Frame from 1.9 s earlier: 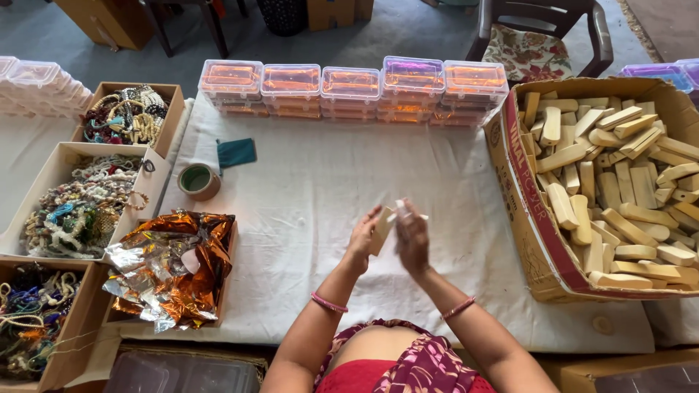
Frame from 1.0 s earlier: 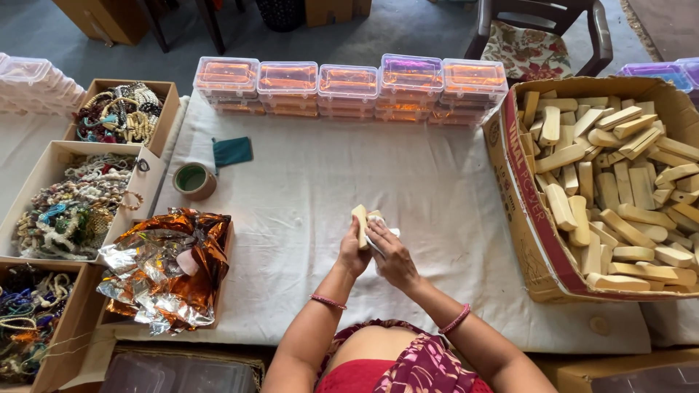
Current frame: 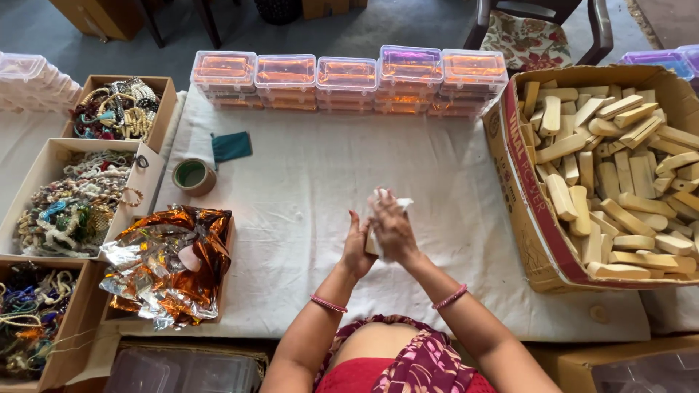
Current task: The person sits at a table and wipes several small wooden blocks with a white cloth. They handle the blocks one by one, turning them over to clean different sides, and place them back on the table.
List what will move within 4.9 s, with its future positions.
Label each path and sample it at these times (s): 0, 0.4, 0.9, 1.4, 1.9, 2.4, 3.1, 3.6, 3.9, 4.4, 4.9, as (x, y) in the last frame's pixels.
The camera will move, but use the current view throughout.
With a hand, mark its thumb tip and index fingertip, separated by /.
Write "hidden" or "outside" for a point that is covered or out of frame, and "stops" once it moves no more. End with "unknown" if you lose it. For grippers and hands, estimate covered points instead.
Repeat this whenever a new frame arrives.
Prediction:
white cloth: (389, 210) (382, 216) (386, 219) (384, 234) (413, 229) (413, 253) (416, 221) (393, 221) (403, 215) (400, 209) (412, 198)
small pale wooden block: (371, 240) (367, 229) (367, 236) (377, 239) (386, 241) (395, 245) (408, 251) (382, 245) (390, 242) (391, 234) (392, 225)
small pale wooden block: hidden hidden hidden hidden (396, 245) (406, 254) (421, 269) (393, 264) (400, 260) (401, 250) (401, 239)
left hand: (349, 212)/(383, 208) (340, 214)/(372, 206) (340, 213)/(376, 207) (350, 210)/(387, 207) (387, 229)/(389, 218) (409, 243)/(420, 241) (389, 227)/(413, 227) (360, 219)/(393, 218) (367, 218)/(396, 218) (363, 203)/(397, 200) (368, 201)/(398, 201)
right hand: (371, 221)/(370, 199) (370, 232)/(367, 214) (372, 222)/(375, 201) (380, 223)/(386, 199) (400, 211)/(411, 199) (416, 221)/(422, 217) (417, 232)/(417, 219) (384, 247)/(387, 221) (391, 240)/(389, 219) (386, 239)/(382, 213) (394, 221)/(396, 196)

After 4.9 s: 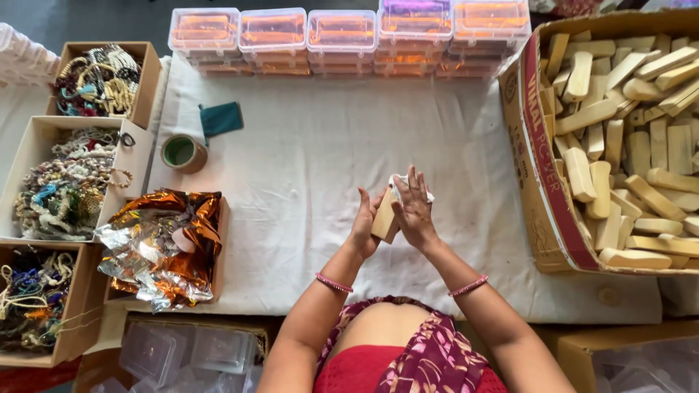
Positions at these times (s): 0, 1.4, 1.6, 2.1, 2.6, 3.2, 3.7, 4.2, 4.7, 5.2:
white cloth: (406, 186) (397, 191) (395, 202) (432, 232) (401, 213) (386, 193) (399, 196) (388, 198) (383, 196) (382, 206)
small pale wooden block: (384, 214) (387, 213) (389, 214) (393, 215) (373, 196) (381, 207) (387, 215) hidden hidden hidden
small pale wooden block: (392, 230) (437, 248) (437, 248) (419, 245) (384, 220) (393, 224) (401, 227) (424, 215) stops
left hand: (359, 190)/(392, 187) (389, 202)/(397, 190) (385, 201)/(399, 198) (388, 206)/(378, 191) (374, 201)/(382, 201) (382, 203)/(392, 199) (386, 222)/(378, 198) (379, 203)/(390, 204) (360, 194)/(392, 194) (376, 195)/(392, 194)
right hand: (386, 210)/(389, 183) (403, 205)/(402, 190) (385, 216)/(404, 191) (429, 250)/(424, 233) (397, 212)/(400, 204) (372, 220)/(382, 187) (401, 195)/(413, 186) (380, 216)/(387, 190) (386, 216)/(380, 195) (386, 216)/(384, 199)

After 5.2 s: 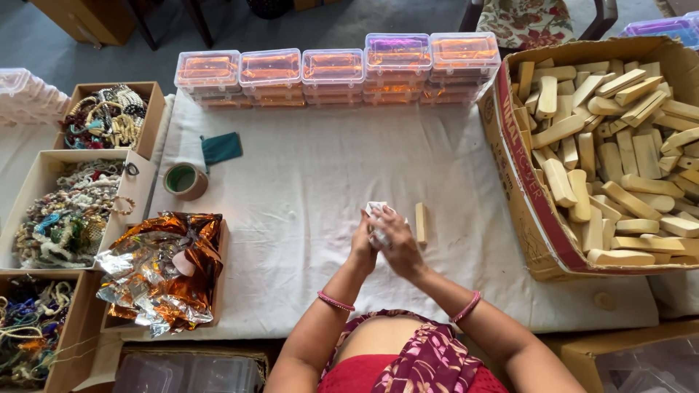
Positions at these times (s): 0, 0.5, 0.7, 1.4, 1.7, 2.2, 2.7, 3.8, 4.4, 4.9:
white cloth: (377, 218) (378, 236) (390, 216) (380, 228) (406, 213) (415, 217) (387, 226) (383, 227) (367, 235) (366, 228)
small pale wooden block: hidden (373, 218) (380, 238) (386, 239) (390, 240) (377, 242) hidden (361, 238) hidden hidden
left hand: (370, 210)/(386, 209) (369, 214)/(367, 204) (378, 219)/(384, 214) (373, 220)/(385, 215) (386, 226)/(394, 226) (376, 221)/(369, 212) (375, 217)/(390, 214) (360, 234)/(359, 225) (361, 228)/(376, 228) (361, 232)/(376, 234)
right hand: (381, 228)/(378, 212) (380, 238)/(382, 218) (384, 225)/(394, 203) (383, 235)/(385, 220) (404, 213)/(404, 206) (407, 222)/(416, 203) (382, 235)/(383, 213) (375, 233)/(382, 217) (367, 259)/(363, 232) (363, 255)/(363, 223)

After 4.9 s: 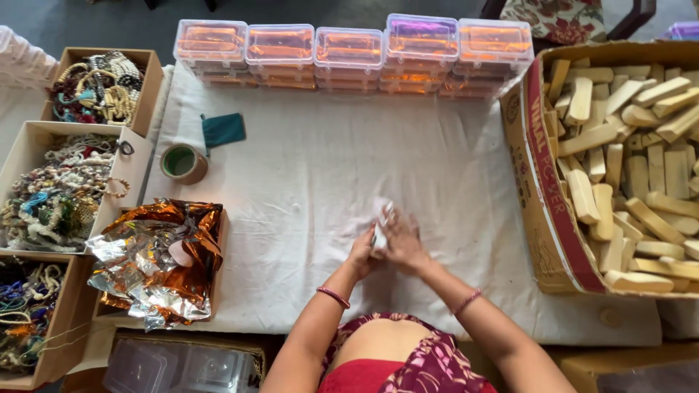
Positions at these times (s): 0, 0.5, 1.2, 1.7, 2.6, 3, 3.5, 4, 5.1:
white cloth: (381, 222) (373, 227) (375, 233) (383, 212) (371, 235) (375, 224) (377, 230) (390, 220) (383, 240)
small pale wooden block: hidden (387, 217) (380, 230) (375, 238) (379, 212) (384, 211) (392, 209) (401, 207) (364, 207)
left hand: (373, 223)/(388, 226) (355, 216)/(387, 221) (350, 214)/(382, 216) (349, 212)/(385, 220) (344, 211)/(378, 213) (346, 211)/(376, 212) (351, 212)/(386, 214) (373, 197)/(398, 198) (362, 198)/(356, 186)
right hand: (376, 249)/(379, 216) (373, 263)/(369, 230) (376, 252)/(370, 219) (376, 231)/(380, 202) (372, 252)/(363, 224) (374, 239)/(371, 210) (382, 248)/(375, 221) (391, 245)/(385, 219) (384, 245)/(379, 231)

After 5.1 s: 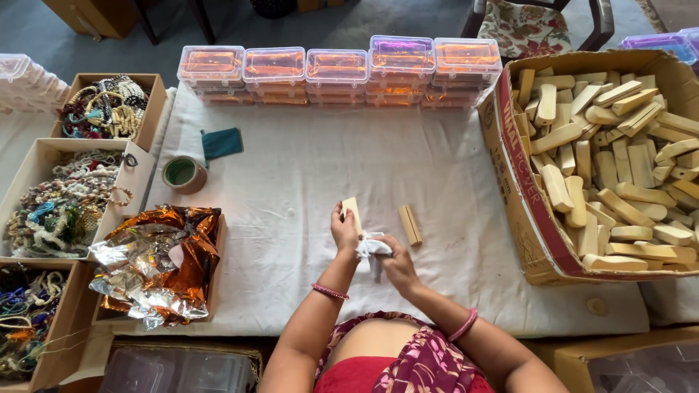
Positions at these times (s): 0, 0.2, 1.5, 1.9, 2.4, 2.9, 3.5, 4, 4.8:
white cloth: (372, 248) (389, 219) (408, 252) (405, 253) (382, 249) (373, 222) (384, 250) (402, 220) (402, 232)
small pale wooden block: (352, 215) (353, 217) (362, 231) stops
small pale wooden block: (410, 225) (410, 225) (398, 227) (393, 241) (392, 224) (388, 227) (384, 229) (392, 250) (385, 241)
left hand: (352, 209)/(346, 199) (385, 228)/(387, 221) (389, 236)/(389, 233) (386, 228)/(391, 230) (364, 222)/(386, 224) (373, 218)/(386, 213) (372, 222)/(383, 224) (390, 228)/(400, 233) (392, 228)/(399, 226)
right hand: (374, 253)/(368, 240) (391, 216)/(396, 204) (405, 238)/(410, 223) (404, 239)/(403, 235) (382, 238)/(376, 233) (371, 243)/(375, 221) (384, 242)/(385, 239) (401, 215)/(399, 202) (402, 215)/(394, 211)

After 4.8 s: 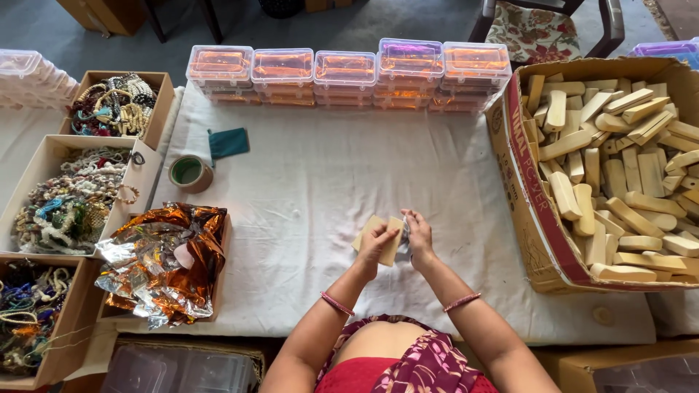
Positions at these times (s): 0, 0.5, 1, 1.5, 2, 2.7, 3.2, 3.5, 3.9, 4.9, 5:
white cloth: (406, 231) (410, 233) (376, 227) (384, 226) (388, 242) (387, 214) (378, 230) (376, 226) (376, 228) (404, 218) (384, 223)
small pale wooden block: (367, 231) (371, 228) (376, 209) (374, 221) (372, 231) hidden hidden hidden hidden (381, 234) (369, 237)
small pale wooden block: (390, 241) (399, 229) (401, 226) (401, 226) (401, 226) (401, 226) (401, 226) (401, 226) (401, 226) hidden hidden
left hand: (396, 228)/(403, 225) (373, 246)/(368, 216) (373, 209)/(373, 196) (379, 224)/(386, 213) (365, 221)/(365, 217) (369, 215)/(393, 211) (376, 243)/(370, 227) (370, 252)/(359, 219) stops
right hand: (406, 214)/(399, 210) (413, 237)/(405, 219) (377, 238)/(375, 221) (368, 246)/(364, 221) (383, 244)/(383, 229) (365, 248)/(359, 223) (377, 242)/(373, 223) (368, 251)/(366, 235) (372, 252)/(366, 237) (395, 232)/(393, 221) (381, 237)/(383, 222)

